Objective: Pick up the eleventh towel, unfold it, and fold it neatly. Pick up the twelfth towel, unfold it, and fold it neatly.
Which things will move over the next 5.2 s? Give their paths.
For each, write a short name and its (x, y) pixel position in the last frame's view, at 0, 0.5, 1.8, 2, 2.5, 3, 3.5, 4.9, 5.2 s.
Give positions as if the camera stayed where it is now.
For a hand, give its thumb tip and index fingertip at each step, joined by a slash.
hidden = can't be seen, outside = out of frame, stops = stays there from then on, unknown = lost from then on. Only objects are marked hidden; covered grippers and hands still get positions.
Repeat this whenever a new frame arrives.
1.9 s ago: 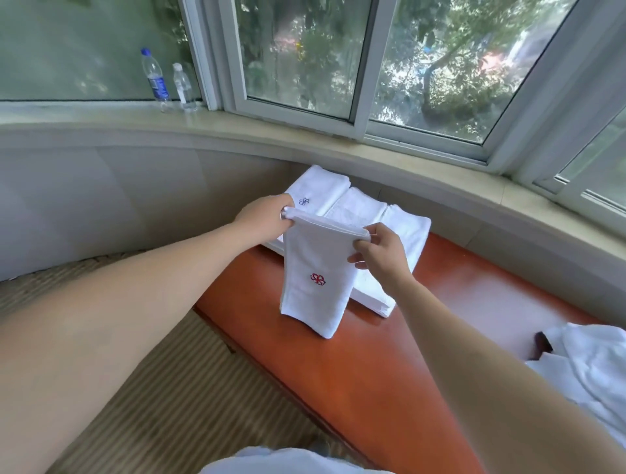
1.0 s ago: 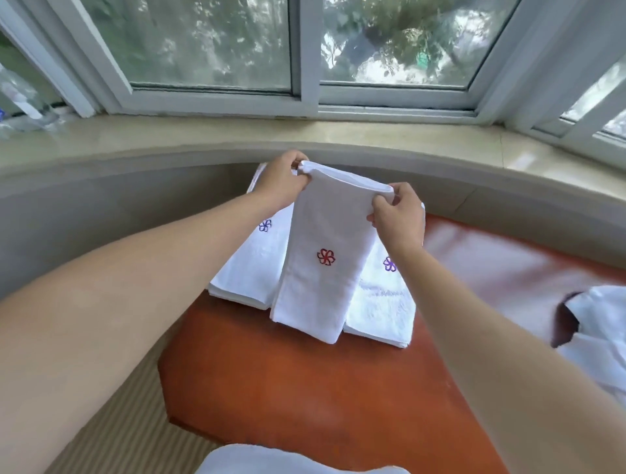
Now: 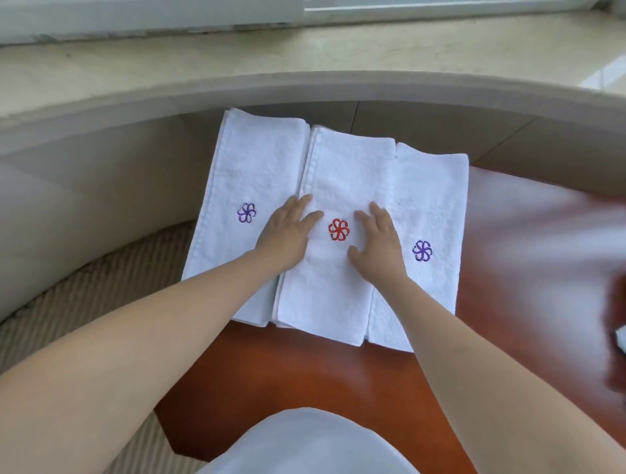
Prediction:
left hand: (300, 236)/(319, 209) (283, 309)/(299, 284) outside outside outside outside outside outside outside
right hand: (354, 248)/(359, 213) (347, 328)/(348, 293) outside outside outside outside outside outside outside

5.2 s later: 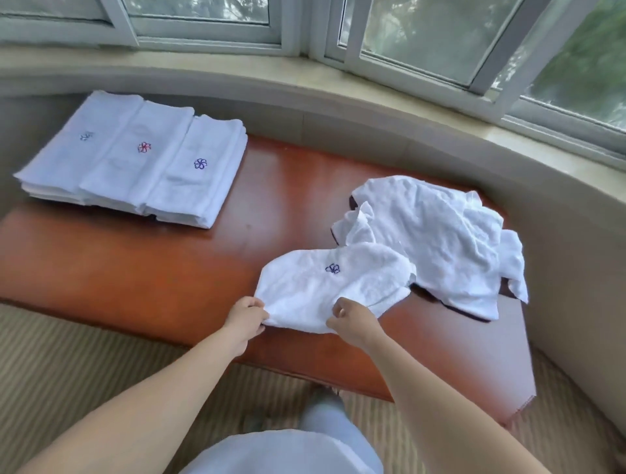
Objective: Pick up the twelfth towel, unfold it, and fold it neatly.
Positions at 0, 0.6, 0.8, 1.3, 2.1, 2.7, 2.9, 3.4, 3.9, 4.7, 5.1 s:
white towel with purple flower: (331, 284) (329, 302) (330, 302) (331, 303) (340, 185) (324, 245) (315, 248) (275, 199) (253, 259) (307, 260) (306, 261)
left hand: (264, 316)/(265, 306) (268, 336)/(274, 328) (277, 325)/(278, 324) (280, 328)/(278, 328) (204, 88)/(211, 123) (231, 217)/(230, 221) (217, 215)/(209, 213) (112, 149)/(109, 138) (166, 249)/(171, 245) (248, 276)/(262, 271) (224, 281)/(231, 278)
right hand: (332, 321)/(335, 319) (366, 321)/(370, 317) (380, 323)/(387, 316) (381, 339)/(382, 343) (482, 106)/(476, 117) (416, 188)/(411, 193) (405, 190)/(400, 191) (383, 128)/(381, 122) (315, 233)/(309, 229) (364, 278)/(366, 255) (387, 280)/(382, 277)

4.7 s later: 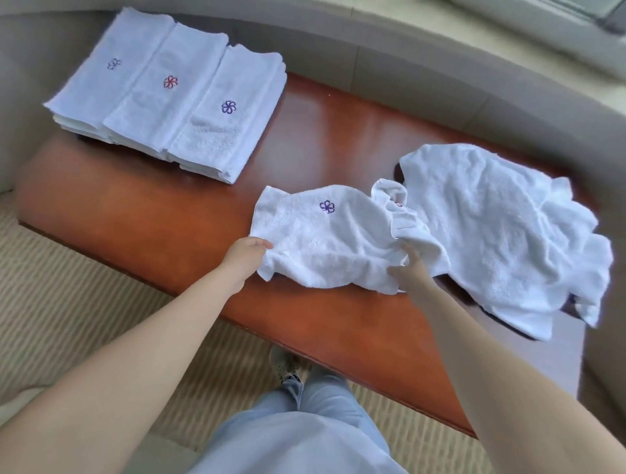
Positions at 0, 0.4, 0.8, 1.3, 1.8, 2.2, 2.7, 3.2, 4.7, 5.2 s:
white towel with purple flower: (328, 239) (324, 245) (296, 261) (282, 262) (280, 257) (283, 259) (284, 253) (276, 254) (286, 268) (251, 210)
left hand: (258, 251)/(275, 248) (230, 254)/(238, 252) (193, 211)/(195, 200) (142, 260)/(142, 259) (162, 179)/(154, 149) (215, 299)/(204, 284) (220, 312)/(214, 306) (198, 275)/(196, 276) (213, 331)/(211, 333) (119, 150)/(113, 152)
right hand: (390, 271)/(398, 243) (417, 281)/(411, 277) (424, 229)/(431, 227) (421, 254)/(421, 250) (399, 194)/(420, 151) (355, 320)/(361, 308) (352, 317)/(353, 316) (356, 257)/(360, 258) (380, 321)/(381, 317) (416, 151)/(412, 149)

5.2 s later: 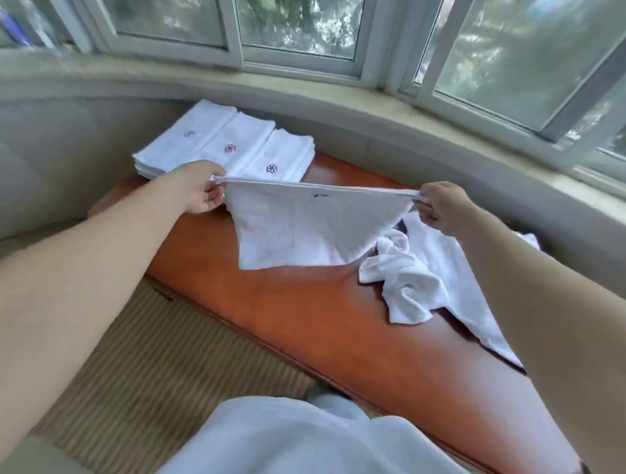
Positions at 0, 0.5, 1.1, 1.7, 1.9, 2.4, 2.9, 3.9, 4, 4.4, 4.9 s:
white towel with purple flower: (311, 223) (310, 256) (298, 240) (299, 303) (299, 292) (299, 276) (299, 279) (298, 277) (301, 278) (311, 285) (299, 263)
left hand: (227, 179)/(225, 179) (209, 199)/(209, 196) (216, 247)/(216, 249) (227, 359)/(228, 350) (230, 309)/(224, 314) (236, 256)/(240, 258) (271, 268)/(265, 256) (280, 286)/(279, 269) (296, 283)/(298, 268) (346, 261)/(357, 244) (330, 238)/(339, 235)
right hand: (421, 195)/(419, 193) (417, 212)/(415, 213) (385, 248)/(389, 249) (378, 351)/(379, 351) (374, 308)/(383, 314) (362, 258)/(358, 262) (328, 266)/(333, 254) (345, 285)/(347, 280) (356, 293)/(358, 292) (359, 293)/(370, 297) (355, 273)/(355, 272)

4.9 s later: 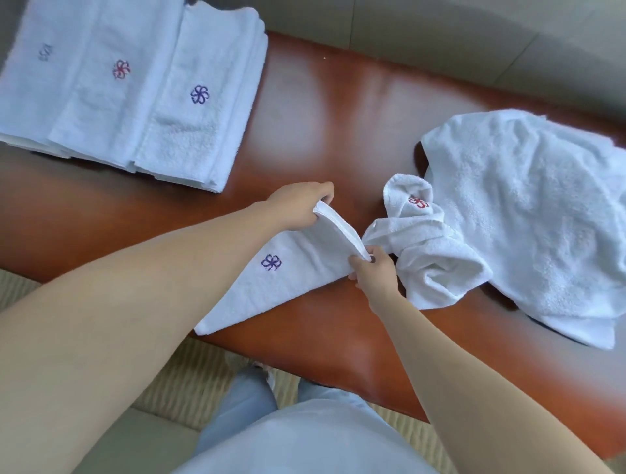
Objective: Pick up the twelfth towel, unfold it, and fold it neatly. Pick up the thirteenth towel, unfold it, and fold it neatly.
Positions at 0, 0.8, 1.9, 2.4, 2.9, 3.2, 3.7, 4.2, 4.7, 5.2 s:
white towel with purple flower: (272, 263) outside outside (107, 43) (199, 91) stops
left hand: (312, 213)/(324, 206) outside outside outside (179, 44)/(191, 29) (181, 73)/(194, 55) (144, 175)/(159, 148) (107, 220)/(122, 191) (97, 277)/(117, 246) (167, 310)/(190, 282)
right hand: (355, 261)/(355, 258) (13, 210)/(2, 192) outside outside (206, 65)/(219, 29) (208, 85)/(212, 62) (179, 192)/(187, 163) (155, 237)/(170, 206) (137, 294)/(170, 267) (201, 338)/(235, 311)

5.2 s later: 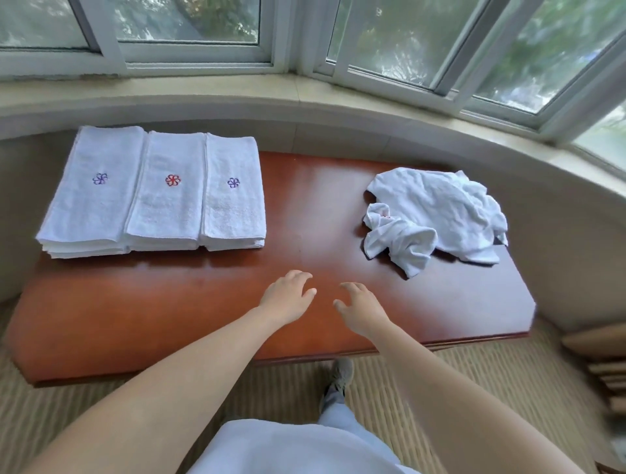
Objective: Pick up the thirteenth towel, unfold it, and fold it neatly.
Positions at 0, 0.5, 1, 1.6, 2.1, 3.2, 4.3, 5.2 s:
white towel with red flower: (399, 238) (399, 238) (388, 244) (376, 251) (358, 280) (351, 288) (364, 208) (357, 218)
left hand: (313, 287)/(310, 274) (391, 256)/(384, 249) (414, 241)/(406, 230) (387, 254)/(391, 255) (340, 301)/(339, 301) (349, 298)/(348, 301) (327, 192)/(331, 190) (317, 193)/(310, 194)
right hand: (336, 299)/(342, 283) (411, 271)/(409, 261) (440, 243)/(438, 226) (421, 266)/(414, 262) (398, 288)/(401, 293) (394, 283)/(391, 282) (463, 163)/(462, 161) (461, 158)/(452, 157)

